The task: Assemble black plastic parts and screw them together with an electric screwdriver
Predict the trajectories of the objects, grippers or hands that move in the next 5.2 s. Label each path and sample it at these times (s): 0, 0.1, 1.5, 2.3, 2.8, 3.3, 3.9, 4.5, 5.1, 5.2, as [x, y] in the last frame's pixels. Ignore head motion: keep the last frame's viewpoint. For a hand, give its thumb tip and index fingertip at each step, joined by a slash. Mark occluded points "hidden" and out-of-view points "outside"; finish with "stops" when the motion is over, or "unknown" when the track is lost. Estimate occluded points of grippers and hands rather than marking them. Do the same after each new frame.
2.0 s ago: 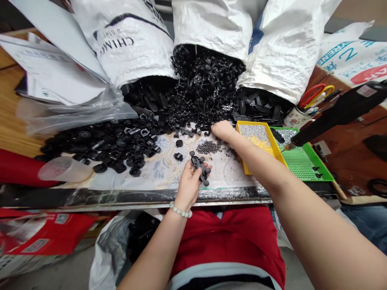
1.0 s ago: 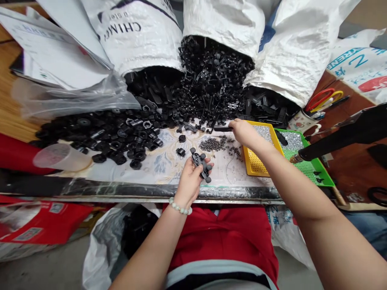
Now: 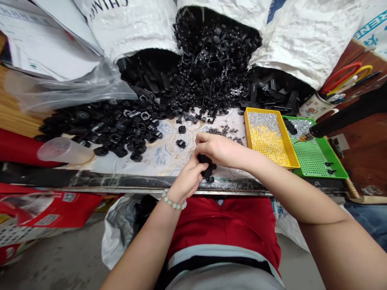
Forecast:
black plastic bracket with knobs: [207, 169] [207, 169] [204, 153] [209, 155] [224, 162] [229, 168] stops
black oblong cover plate: [206, 163] [205, 162] [202, 156] [208, 160] [224, 162] [229, 167] stops
black electric screwdriver: [354, 113] [354, 113] [354, 113] [354, 113] outside [312, 101] [306, 104] [304, 107] [288, 122] [312, 113]
left hand: [210, 164]/[208, 151] [211, 163]/[208, 150] [200, 156]/[198, 148] [209, 159]/[203, 152] [229, 162]/[224, 156] [235, 165]/[230, 162] stops
right hand: [201, 153]/[197, 158] [202, 149]/[194, 151] [216, 167]/[215, 159] [219, 167]/[219, 164] [355, 124]/[367, 107] [293, 105]/[291, 100] [289, 105]/[289, 105] [263, 125]/[250, 124] [252, 138]/[248, 134] [274, 129]/[263, 125]

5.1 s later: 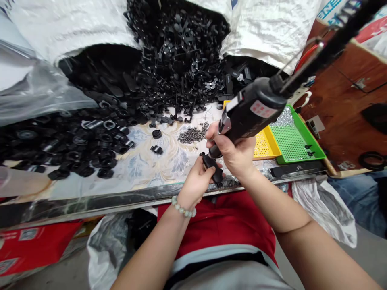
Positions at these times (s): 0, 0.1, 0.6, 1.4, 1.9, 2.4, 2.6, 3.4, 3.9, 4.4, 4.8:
black plastic bracket with knobs: [212, 169] [213, 170] [210, 163] [209, 164] [210, 164] [210, 164] [209, 165] [208, 164] [207, 162] stops
black oblong cover plate: [212, 168] [212, 169] [210, 163] [209, 163] [210, 163] [210, 163] [209, 163] [207, 163] [206, 161] stops
black electric screwdriver: [249, 115] [268, 103] [278, 86] [292, 77] [269, 86] [303, 78] [272, 102] [254, 121] [247, 129] [280, 84] [274, 88]
left hand: [218, 166]/[214, 160] [218, 166]/[214, 161] [220, 168]/[211, 154] [219, 169]/[211, 155] [219, 168]/[213, 158] [218, 169]/[212, 157] [218, 169]/[213, 156] [218, 170]/[213, 155] [218, 168]/[212, 157] [218, 169]/[208, 152] [217, 169]/[207, 150]
right hand: [216, 138]/[216, 133] [234, 126]/[227, 121] [263, 89]/[261, 87] [269, 84]/[265, 82] [253, 92]/[255, 88] [272, 89]/[264, 95] [241, 122]/[229, 123] [219, 144]/[213, 140] [216, 151]/[214, 144] [264, 89]/[263, 87] [258, 92]/[259, 91]

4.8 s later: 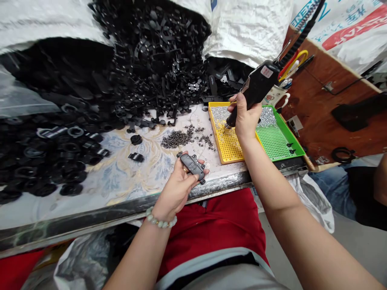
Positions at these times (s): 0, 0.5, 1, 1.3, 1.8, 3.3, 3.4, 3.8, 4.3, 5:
black plastic bracket with knobs: [192, 166] [192, 167] [190, 168] [189, 167] [125, 194] [153, 177] [170, 176] [203, 172] [206, 171] [206, 170]
black oblong cover plate: [191, 165] [191, 165] [190, 166] [188, 165] [123, 192] [153, 176] [169, 174] [203, 171] [206, 170] [205, 170]
black electric screwdriver: [254, 90] [284, 85] [235, 123] [239, 135] [236, 96] [236, 96] [272, 94] [335, 91] [306, 90] [291, 91]
black plastic socket nut: [136, 157] [136, 157] [136, 157] [136, 157] [136, 157] [161, 167] [177, 168] [201, 170] [198, 171] [198, 171]
left hand: [203, 174]/[192, 154] [202, 174]/[192, 158] [202, 174]/[192, 158] [203, 173]/[193, 156] [140, 191]/[124, 178] [174, 181]/[153, 161] [184, 178]/[170, 160] [213, 176]/[203, 158] [216, 173]/[205, 158] [216, 173]/[205, 159]
right hand: [239, 94]/[240, 93] [254, 96]/[244, 103] [205, 153]/[203, 146] [201, 165]/[203, 153] [183, 157]/[164, 138] [187, 192]/[189, 158] unknown

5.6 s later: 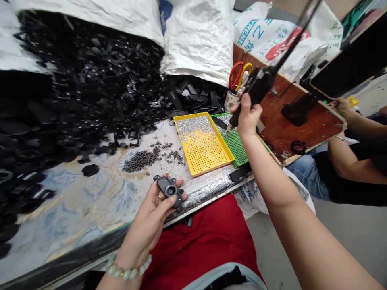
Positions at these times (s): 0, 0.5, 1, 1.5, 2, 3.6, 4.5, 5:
black plastic bracket with knobs: [169, 192] [161, 194] [160, 193] [161, 194] [160, 194] hidden hidden hidden
black oblong cover plate: [169, 191] [160, 192] [159, 192] [160, 193] [159, 192] hidden hidden hidden
black electric screwdriver: [254, 93] [210, 106] [199, 105] [184, 130] [151, 147] [197, 129] stops
black plastic bracket with knobs: hidden hidden hidden hidden hidden hidden [76, 203] [109, 208]
left hand: [179, 192]/[170, 177] [172, 194]/[164, 180] [170, 195]/[164, 180] [171, 195]/[165, 180] [171, 197]/[165, 178] [56, 155]/[59, 148] [83, 210]/[94, 195] [105, 213]/[106, 195]
right hand: [247, 94]/[239, 96] [202, 117]/[193, 116] [189, 121]/[179, 121] [176, 141]/[162, 137] [130, 184]/[132, 159] unknown

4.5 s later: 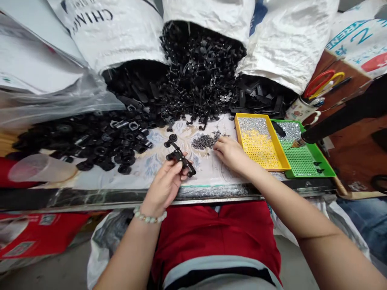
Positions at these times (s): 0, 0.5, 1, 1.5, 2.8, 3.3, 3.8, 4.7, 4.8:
black plastic bracket with knobs: [180, 156] [192, 167] [195, 168] [197, 168] [193, 162] [193, 162] [193, 162] [201, 165] [207, 161]
left hand: [184, 162]/[186, 155] [192, 170]/[190, 158] [198, 171]/[199, 164] [202, 173]/[201, 162] [196, 167]/[191, 160] [196, 166]/[191, 158] [197, 167]/[191, 159] [202, 166]/[195, 153] [194, 162]/[188, 150]
right hand: [216, 150]/[214, 151] [206, 159]/[204, 158] [203, 161]/[203, 161] [205, 164]/[203, 167] [216, 149]/[214, 151] [208, 165]/[207, 168] [204, 168]/[204, 170] [201, 168]/[201, 167] [205, 165]/[206, 166]

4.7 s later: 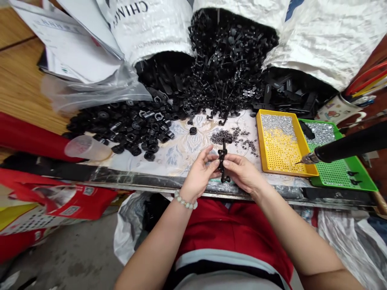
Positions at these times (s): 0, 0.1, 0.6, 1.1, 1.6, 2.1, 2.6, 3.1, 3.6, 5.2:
black plastic bracket with knobs: [223, 160] [229, 157] [237, 155] [236, 155] [227, 161] [239, 158] [236, 161] [230, 164] [231, 163] [84, 201]
black oblong cover plate: hidden hidden hidden hidden [211, 156] [215, 160] [217, 161] [220, 162] [224, 167] [78, 205]
left hand: [223, 161]/[216, 147] [215, 155]/[209, 144] [167, 111]/[163, 107] [176, 112]/[177, 112] [209, 163]/[204, 146] [214, 158]/[207, 144] [218, 162]/[212, 147] [223, 167]/[218, 150] [227, 171]/[224, 155] [75, 211]/[77, 196]
right hand: [223, 163]/[222, 162] [228, 160]/[228, 161] [234, 158]/[235, 159] [234, 157]/[234, 158] [223, 165]/[222, 162] [235, 162]/[233, 157] [232, 166]/[232, 162] [226, 168]/[228, 165] [228, 165]/[230, 165] [91, 207]/[118, 197]

